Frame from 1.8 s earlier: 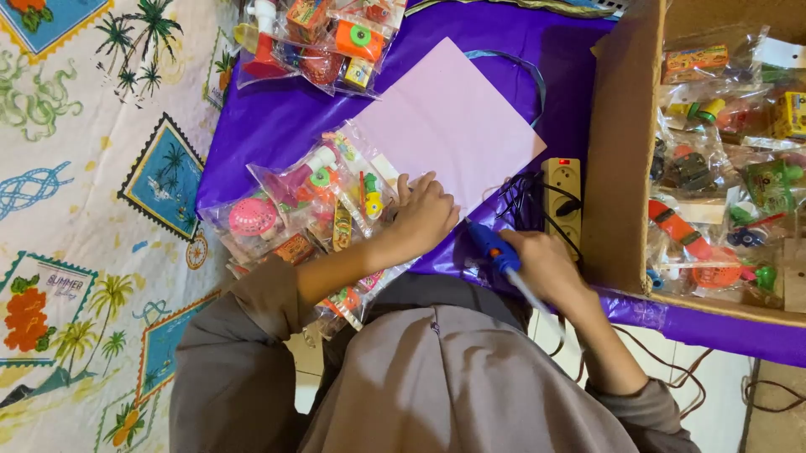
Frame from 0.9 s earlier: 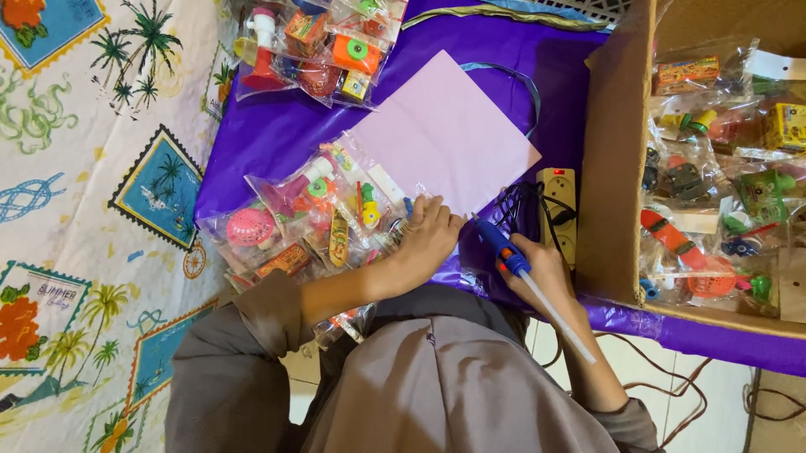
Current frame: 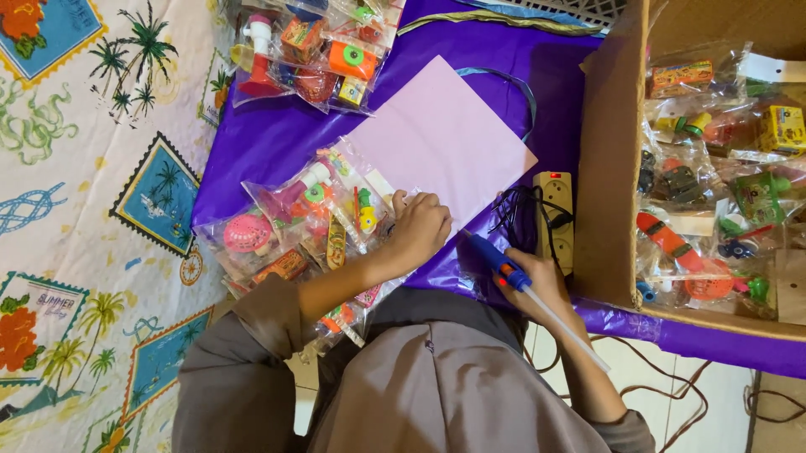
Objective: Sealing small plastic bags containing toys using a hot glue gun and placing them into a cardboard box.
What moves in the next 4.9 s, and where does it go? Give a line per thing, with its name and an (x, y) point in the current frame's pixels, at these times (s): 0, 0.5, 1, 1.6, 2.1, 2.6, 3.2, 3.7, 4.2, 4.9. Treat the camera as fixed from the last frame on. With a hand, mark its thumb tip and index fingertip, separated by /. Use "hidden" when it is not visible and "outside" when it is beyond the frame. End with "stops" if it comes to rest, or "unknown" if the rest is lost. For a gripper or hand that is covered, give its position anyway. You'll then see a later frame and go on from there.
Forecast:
blue hot glue gun: (496, 260) (483, 256) (484, 257) (485, 265) (507, 244) (510, 244) (514, 241) (476, 227) (473, 207) (480, 203)
left hand: (448, 222)/(444, 226) (447, 221)/(443, 226) (448, 222)/(443, 225) (447, 223)/(443, 226) (448, 238)/(449, 235) (447, 240)/(455, 233) (431, 224)/(437, 219) (388, 172)/(390, 172) (437, 226)/(431, 208) (433, 221)/(430, 200)
right hand: (499, 281)/(504, 271) (489, 274)/(490, 263) (492, 278)/(498, 273) (498, 288)/(497, 270) (500, 253)/(503, 262) (495, 254)/(501, 258) (489, 249)/(488, 249) (476, 244)/(483, 228) (501, 233)/(488, 204) (453, 244)/(437, 214)

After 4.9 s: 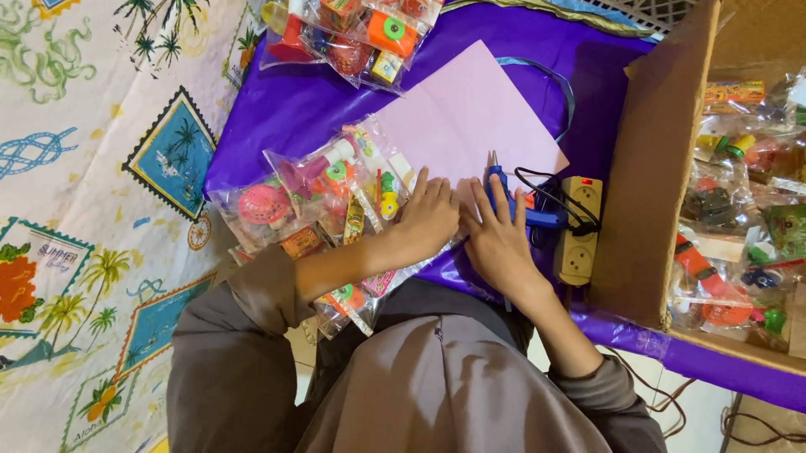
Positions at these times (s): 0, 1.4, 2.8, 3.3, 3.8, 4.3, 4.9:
left hand: (456, 214)/(455, 191) (454, 216)/(455, 194) (442, 186)/(435, 196) (437, 187)/(425, 187) (439, 184)/(419, 179) (439, 184)/(421, 173) (440, 185)/(430, 181)
right hand: (475, 240)/(462, 207) (478, 248)/(468, 214) (458, 222)/(450, 201) (461, 235)/(454, 203) (463, 233)/(459, 208) (475, 249)/(465, 217) (474, 240)/(462, 209)

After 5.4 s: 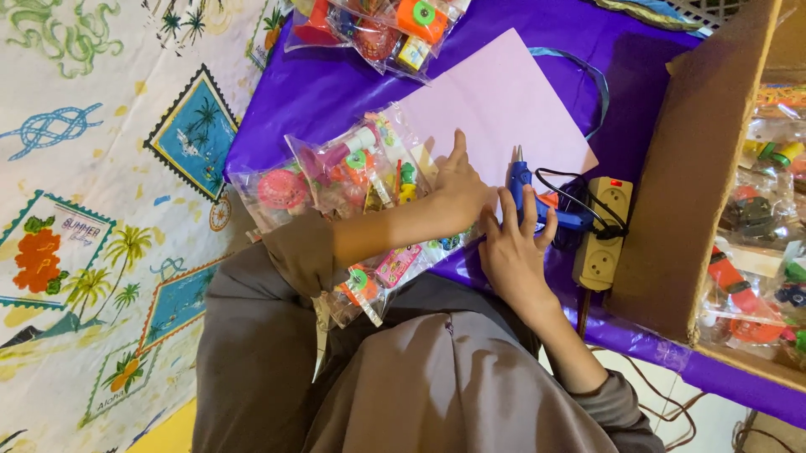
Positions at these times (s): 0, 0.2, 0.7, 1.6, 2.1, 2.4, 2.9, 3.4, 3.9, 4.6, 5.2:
clear bag with red toy skateboard: (730, 279) (730, 279) (730, 279) (730, 279) (730, 279) (730, 279) (736, 249) (761, 269) (786, 289) hidden hidden
left hand: (468, 199)/(461, 195) (462, 189)/(454, 187) (464, 176)/(444, 171) (458, 182)/(457, 183) (441, 184)/(462, 180) (563, 176)/(586, 153) (689, 301)/(772, 237) (658, 302)/(691, 257) (668, 307)/(702, 264) stops
right hand: (494, 240)/(487, 210) (493, 239)/(488, 213) (500, 255)/(492, 220) (497, 247)/(494, 221) (521, 261)/(513, 225) (578, 290)/(573, 248) (773, 277)/(769, 257) (705, 257)/(703, 261) (689, 254)/(690, 238) (688, 263)/(691, 262) (727, 222)/(727, 204)

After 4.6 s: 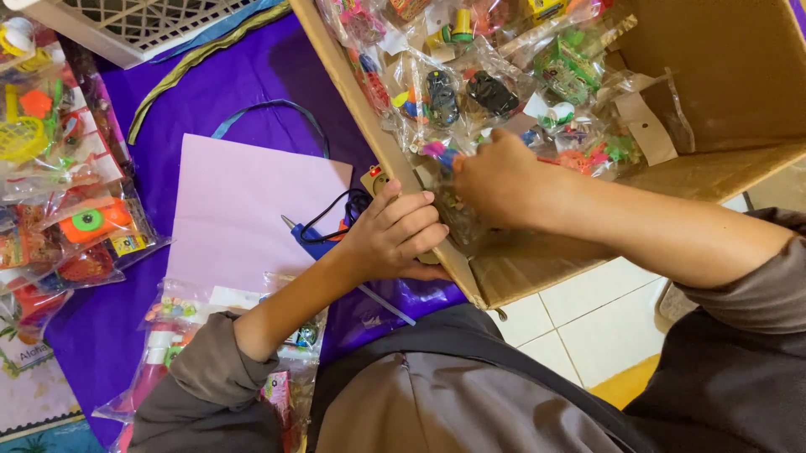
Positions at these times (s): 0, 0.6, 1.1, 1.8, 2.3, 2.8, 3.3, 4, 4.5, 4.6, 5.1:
toy bag with green top and red stick: (554, 130) (554, 130) (554, 130) (554, 130) (554, 130) (554, 130) (544, 128) (529, 125) (520, 129) (516, 138) (335, 312)
clear bag with yellow toy box: (544, 6) (544, 6) (544, 6) (544, 6) (419, 64) (396, 91) stops
left hand: (458, 278)/(444, 228) (459, 279)/(447, 228) (454, 275)/(445, 224) (441, 279)/(442, 221) (441, 279)/(434, 236) (444, 278)/(438, 232) (447, 279)/(437, 234) (446, 280)/(437, 233) (447, 286)/(444, 231) (448, 290)/(448, 228) (321, 311)/(317, 260)
right hand: (473, 190)/(477, 184) (449, 153)/(439, 137) (431, 208)/(439, 195) (454, 92)/(437, 49) (428, 121)/(401, 124) (525, 118)/(517, 70) (500, 77)/(540, 65) (563, 133)/(537, 124) (542, 94)/(519, 79) (523, 102)/(506, 87) (415, 319)/(368, 332)

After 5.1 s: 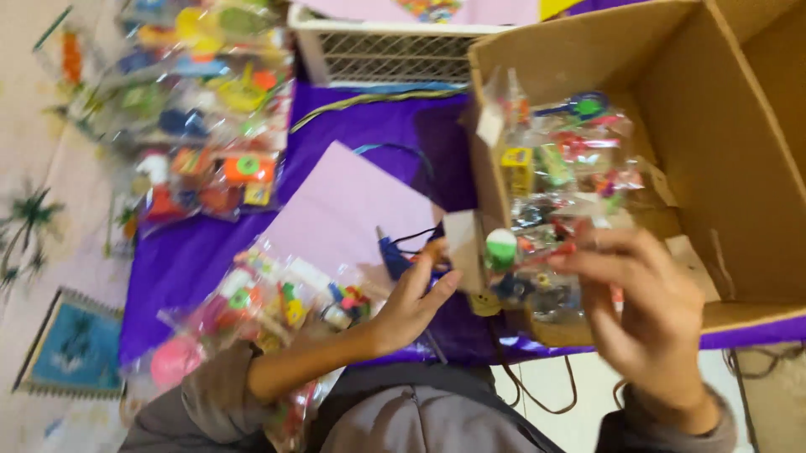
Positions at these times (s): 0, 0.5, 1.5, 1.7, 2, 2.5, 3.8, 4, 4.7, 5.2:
toy bag with green top and red stick: (514, 254) (399, 300) (404, 308) (420, 303) (497, 272) (606, 232) stops
left hand: (455, 273)/(458, 242) (374, 312)/(380, 329) (377, 313)/(385, 314) (390, 308)/(404, 303) (434, 299)/(438, 267) (517, 319)/(536, 277) (536, 313)/(533, 283) stops
right hand: (587, 266)/(559, 259) (431, 296)/(424, 274) (392, 345)/(391, 291) (409, 340)/(407, 297) (488, 305)/(511, 261) (601, 292)/(613, 245) (568, 293)/(559, 284) (566, 301)/(568, 292) (568, 270)/(552, 243) (579, 263)/(552, 235)

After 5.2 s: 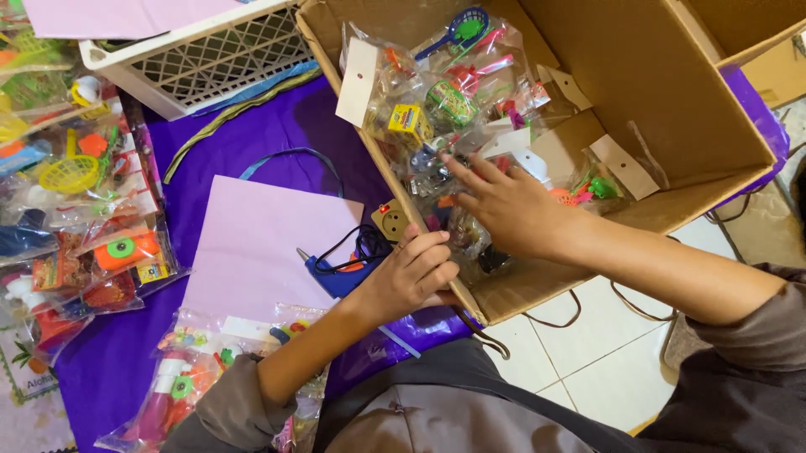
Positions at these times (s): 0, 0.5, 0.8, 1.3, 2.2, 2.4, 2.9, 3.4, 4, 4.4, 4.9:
clear bag with purple toy car: (463, 229) (463, 229) (463, 229) (462, 237) (457, 243) (457, 241) (425, 251) (300, 326) (265, 361) (230, 367) (145, 405)
left hand: (469, 293)/(454, 266) (468, 296)/(455, 266) (472, 294)/(457, 267) (470, 292)/(457, 265) (460, 310)/(453, 266) (467, 314)/(456, 257) (399, 322)/(384, 257) (328, 333)/(257, 288) (254, 365)/(211, 334) (207, 360)/(197, 351) (70, 409)/(71, 394)
right hand: (495, 216)/(460, 198) (494, 207)/(478, 194) (491, 210)/(457, 183) (474, 233)/(438, 207) (467, 248)/(467, 238) (469, 232)/(476, 228) (434, 287)/(425, 297) (343, 345)/(303, 334) (290, 359)/(263, 348) (269, 361)/(247, 352) (328, 305)/(302, 300)

